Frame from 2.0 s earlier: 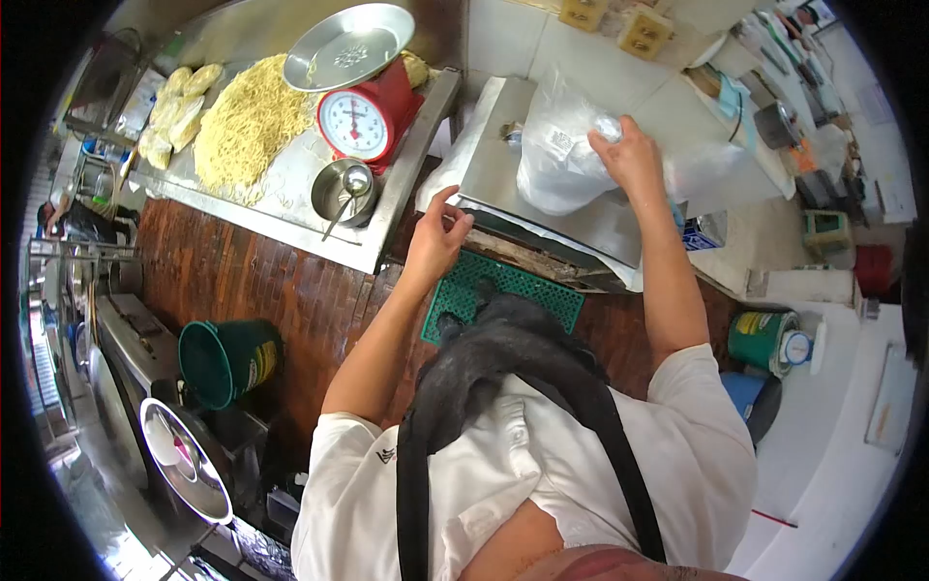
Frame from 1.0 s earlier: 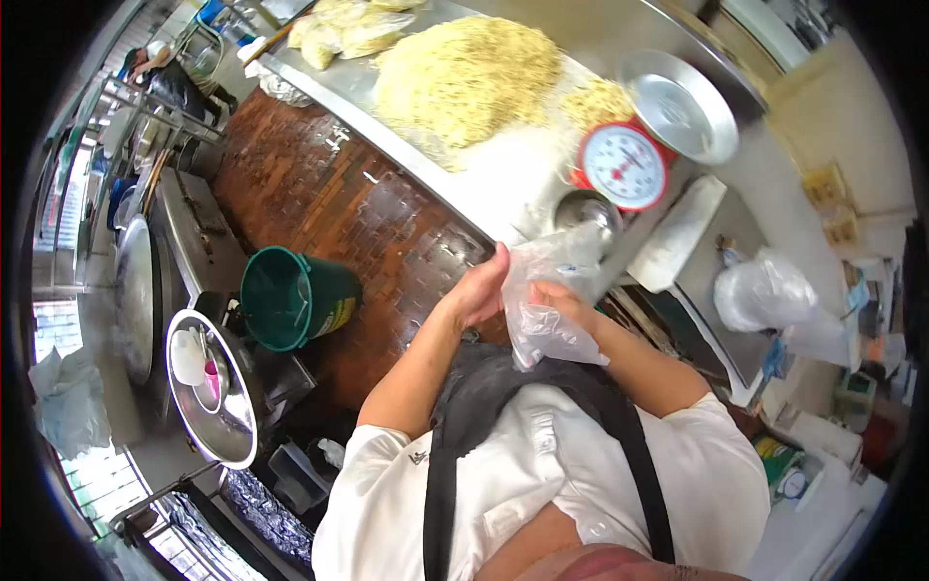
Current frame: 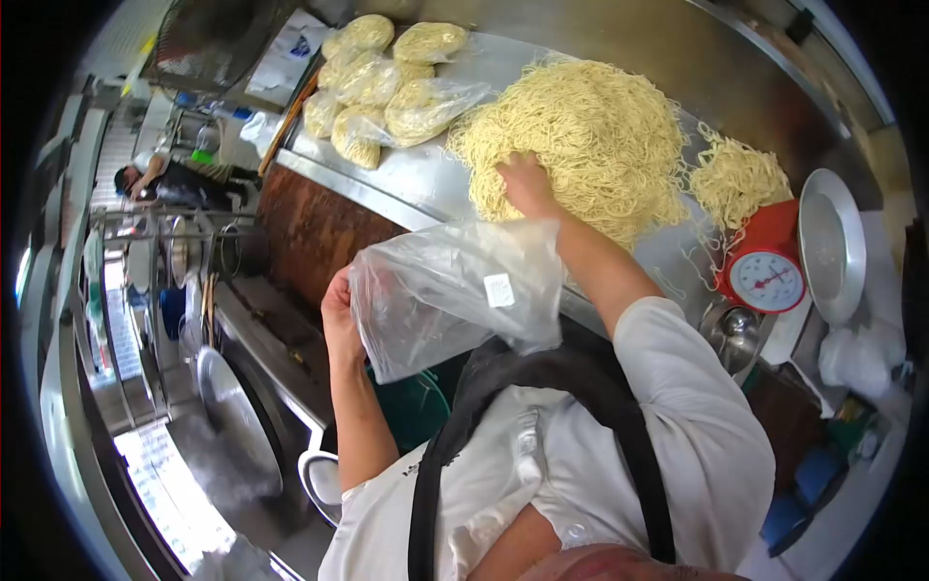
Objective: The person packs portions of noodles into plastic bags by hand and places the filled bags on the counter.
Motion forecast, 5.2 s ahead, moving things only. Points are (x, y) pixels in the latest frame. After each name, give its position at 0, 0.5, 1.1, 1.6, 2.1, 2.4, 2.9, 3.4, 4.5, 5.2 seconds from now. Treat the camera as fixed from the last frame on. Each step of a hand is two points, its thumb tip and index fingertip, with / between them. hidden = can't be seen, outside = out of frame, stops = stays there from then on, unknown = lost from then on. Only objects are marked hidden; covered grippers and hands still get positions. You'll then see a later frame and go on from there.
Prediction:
clear plastic bag: (457, 295) (439, 104) (555, 16) (459, 136) (460, 142) (465, 152) (457, 158) (397, 160) (453, 165) (427, 175)
large pile of yellow noodles: (578, 145) (568, 168) (544, 140) stops
handful of yellow noodles: hidden (614, 46) (459, 124) (459, 139) (456, 143) (460, 151) (454, 156) (395, 159) hidden (421, 179)
left hand: (373, 283)/(368, 269) (362, 59)/(364, 51) (472, 55)/(479, 50) (439, 171)/(440, 173) (444, 188)/(444, 186) (476, 213)/(477, 208) (457, 175)/(472, 163) (387, 156)/(407, 137) (444, 144)/(450, 151) (427, 169)/(439, 151)
right hand: (511, 183)/(501, 169) (657, 4)/outside (451, 95)/(482, 45) (483, 187)/(478, 156) (471, 178)/(473, 148) (477, 138)/(476, 133) (493, 195)/(494, 156) (632, 172)/(631, 154) (469, 191)/(469, 171) (490, 170)/(487, 143)

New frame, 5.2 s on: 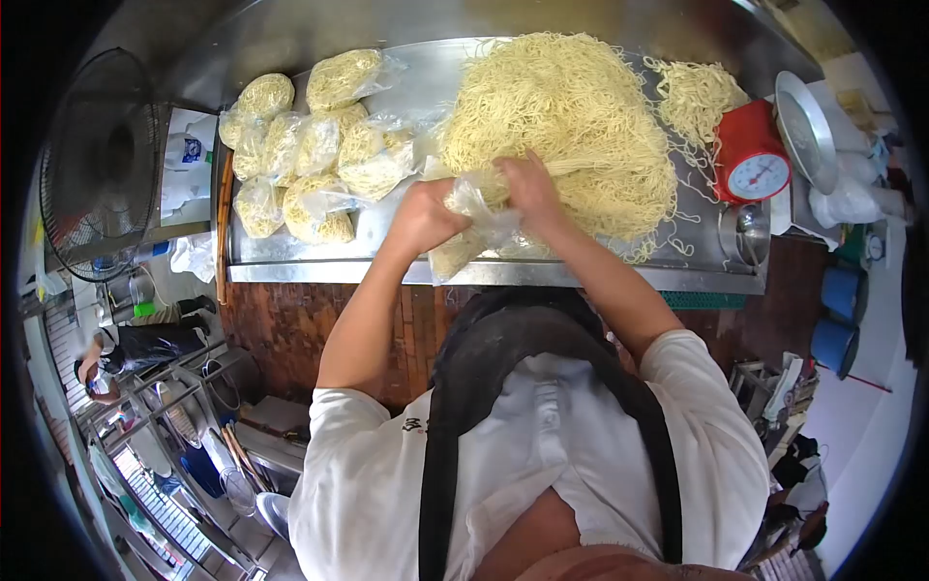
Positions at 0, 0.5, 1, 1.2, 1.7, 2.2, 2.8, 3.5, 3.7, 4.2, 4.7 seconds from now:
clear plastic bag: (470, 225) (435, 227) (439, 192) (436, 185) (463, 202) (471, 204) (468, 207) (520, 180) (759, 112) (824, 136) (822, 147)
large pile of yellow noodles: (562, 134) (556, 132) (548, 138) (548, 138) (548, 138) (548, 138) (551, 141) (579, 142) stops
handful of yellow noodles: (464, 232) (436, 231) (437, 193) (433, 183) (463, 202) (474, 206) (469, 206) (513, 193) (748, 135) (818, 142) (816, 148)
left hand: (468, 219)/(468, 193) (426, 219)/(433, 193) (447, 205)/(438, 202) (434, 203)/(443, 211) (420, 189)/(433, 204) (456, 196)/(451, 184) (426, 236)/(426, 225) (484, 178)/(485, 178) (853, 95)/(835, 92) (862, 143)/(850, 136) (878, 183)/(864, 139)
right hand: (509, 188)/(497, 161) (629, 105)/(631, 102) (484, 207)/(473, 195) (450, 213)/(441, 196) (481, 222)/(477, 207) (495, 205)/(489, 189) (539, 179)/(536, 146) (629, 178)/(621, 167) (891, 198)/(891, 174) (830, 292)/(835, 278) (818, 316)/(817, 304)

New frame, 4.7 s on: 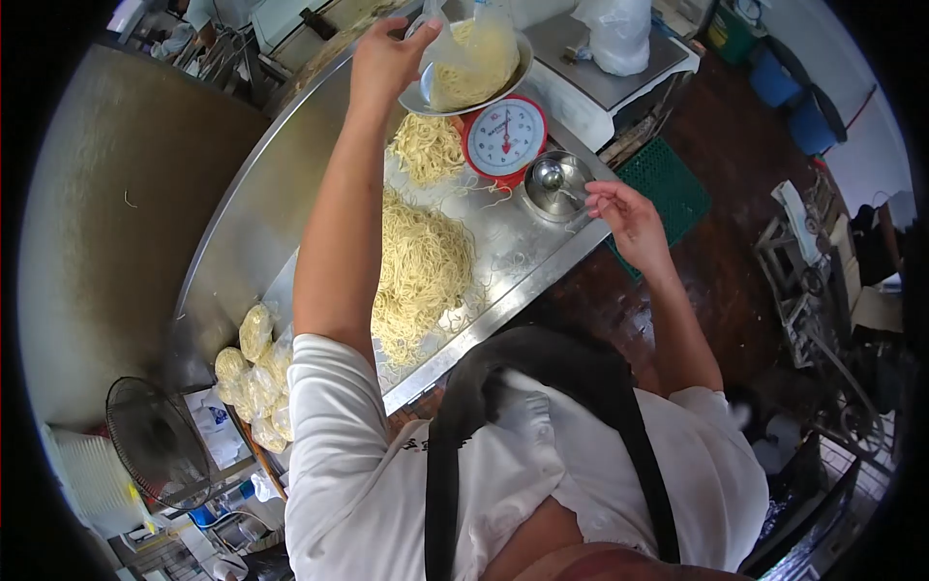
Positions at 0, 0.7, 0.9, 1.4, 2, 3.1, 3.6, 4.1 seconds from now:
clear plastic bag: (470, 58) (361, 101) (276, 218) (261, 313) stops
clear plastic bag: hidden hidden hidden hidden hidden outside (476, 270) (317, 396)
handful of yellow noodles: (473, 65) (375, 109) (287, 219) (261, 314) stops
left hand: (438, 26)/(402, 26) (196, 126)/(211, 119) (153, 222)/(163, 215) (265, 292)/(271, 291) (429, 279)/(432, 277) (458, 280)/(461, 278) (330, 260)/(370, 241) (291, 412)/(298, 410)
right hand: (602, 199)/(590, 189) (530, 236)/(521, 225) (492, 255)/(486, 246) (500, 234)/(496, 227) outside outside (429, 232)/(428, 236) (305, 355)/(292, 346)

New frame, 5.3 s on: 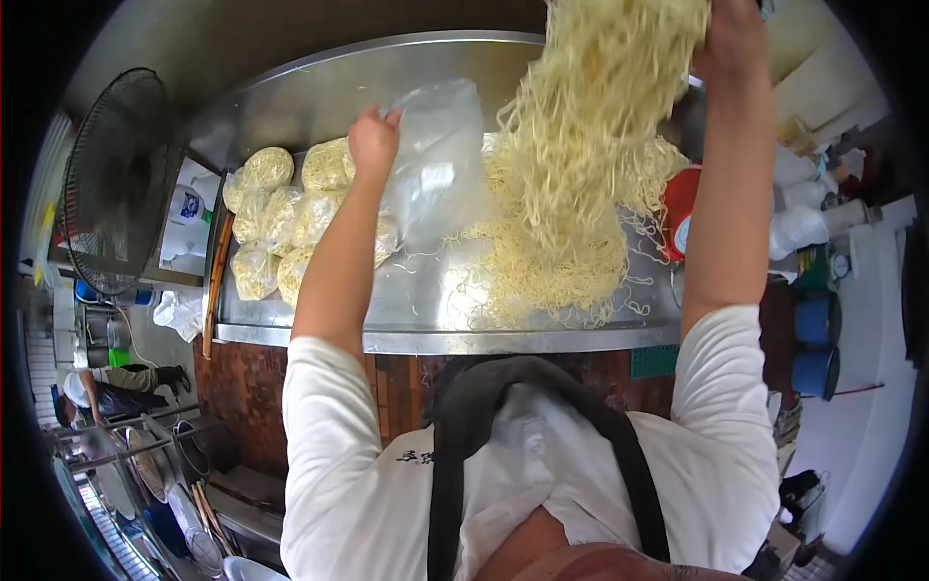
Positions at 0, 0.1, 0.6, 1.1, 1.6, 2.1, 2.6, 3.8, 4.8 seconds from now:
clear plastic bag: (436, 160) (466, 133) (552, 113) (636, 71) (575, 147) (433, 224) (435, 235) (418, 255) (442, 269)
large pile of yellow noodles: (552, 240) (545, 245) (551, 237) (551, 237) (551, 237) (551, 237) (551, 237) (536, 219) (532, 212)
handful of yellow noodles: (610, 80) (595, 83) (532, 179) (542, 213) (517, 215) (434, 224) (431, 234) (407, 256) (430, 282)
left hand: (398, 110)/(384, 111) (420, 84)/(406, 86) (486, 128)/(492, 102) (575, 121)/(562, 103) (507, 158)/(505, 148) (430, 267)/(429, 269) (448, 275)/(448, 276) (395, 263)/(399, 232) (438, 253)/(441, 254)
right hand: outside (629, 62)/(614, 38) (533, 193)/(547, 149) (539, 220)/(545, 186) (517, 218)/(521, 180) (469, 254)/(454, 229) (443, 249)/(438, 229) (557, 216)/(555, 206) (435, 279)/(422, 263)

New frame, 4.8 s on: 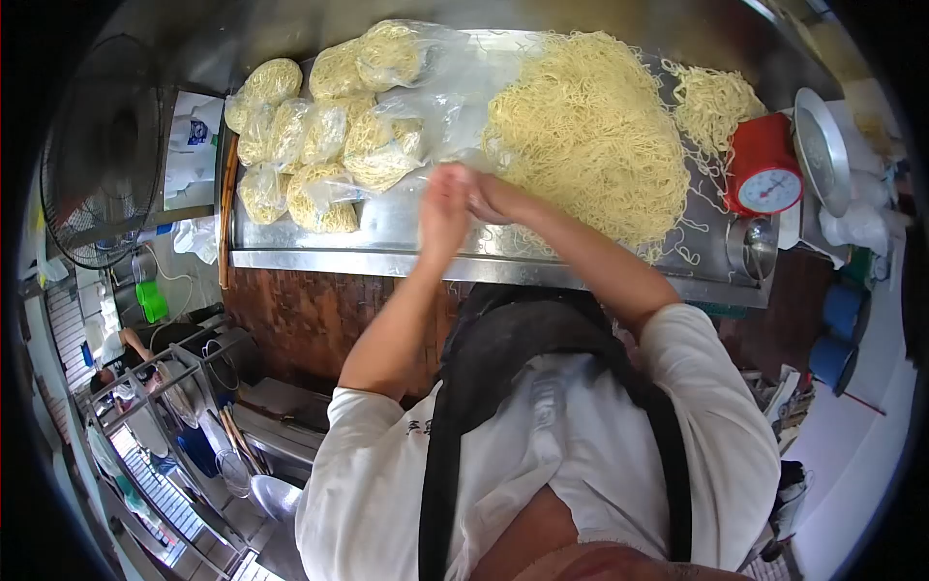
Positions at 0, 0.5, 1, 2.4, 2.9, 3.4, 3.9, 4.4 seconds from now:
clear plastic bag: (472, 196) (473, 212) (473, 209) (457, 195) (445, 209) (565, 223) (888, 206) (868, 200)
large pile of yellow noodles: (588, 138) (588, 138) (588, 137) (567, 150) (581, 143) (593, 145) stops
handful of yellow noodles: (458, 212) (467, 217) (466, 213) (447, 192) (449, 212) (562, 225) (889, 213) (863, 208)
left hand: (467, 181)/(471, 181) (482, 198)/(478, 180) (455, 207)/(460, 178) (477, 210)/(474, 188) (436, 210)/(438, 203) (537, 158)/(542, 177) unknown
right hand: (463, 205)/(449, 184) (510, 188)/(496, 160) (599, 99)/(594, 97) (494, 204)/(491, 181) (589, 141)/(603, 120) (636, 184)/(630, 179) (882, 325)/(896, 311) (833, 322)/(836, 310)

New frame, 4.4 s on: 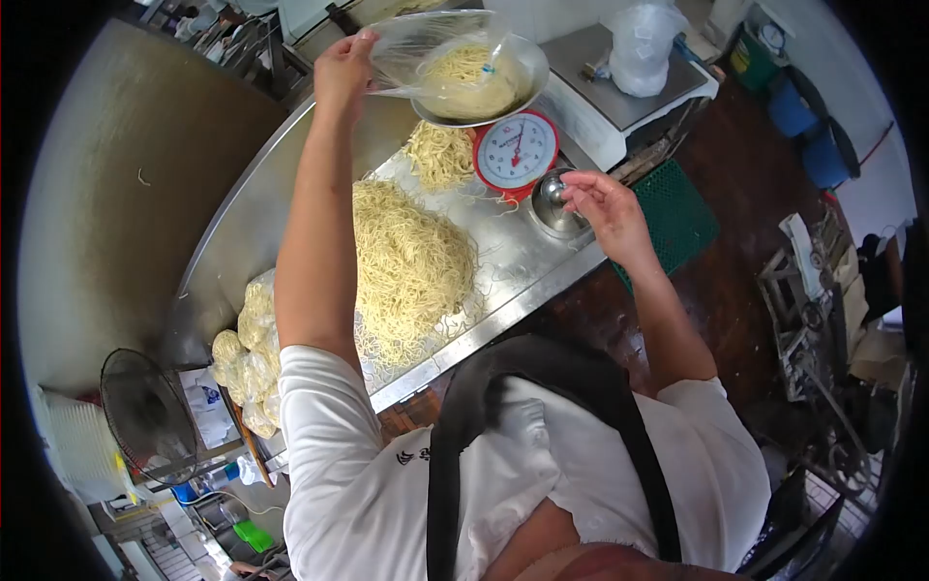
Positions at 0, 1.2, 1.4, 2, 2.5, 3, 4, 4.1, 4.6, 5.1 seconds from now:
clear plastic bag: (457, 70) (317, 196) (269, 259) (278, 279) stops
clear plastic bag: hidden hidden hidden hidden hidden outside (306, 372) (330, 402) (322, 411) (253, 263)
large pile of yellow noodles: (406, 269) (406, 269) (406, 269) (406, 269) (406, 269) (406, 269) (406, 269) (387, 265) (338, 297) (231, 376)
handful of yellow noodles: (467, 80) (334, 201) (278, 266) (283, 280) stops
handful of yellow noodles: hidden hidden hidden hidden hidden hidden hidden hidden (308, 277) (188, 264)
left hand: (373, 33)/(380, 39) (205, 148)/(217, 145) (195, 221)/(204, 219) (237, 259)/(228, 256) (376, 261)/(363, 249) (390, 265)/(385, 258) (288, 404)/(284, 395) (298, 419)/(296, 413) (285, 405)/(284, 403) (217, 274)/(216, 282)
right hand: (576, 194)/(566, 180) (508, 220)/(500, 213) (485, 233)/(479, 225) (515, 193)/(512, 179) (680, 17)/(683, 9) outside (318, 317)/(298, 304) (333, 297)/(312, 295) (307, 278)/(297, 264) (112, 209)/(106, 209)

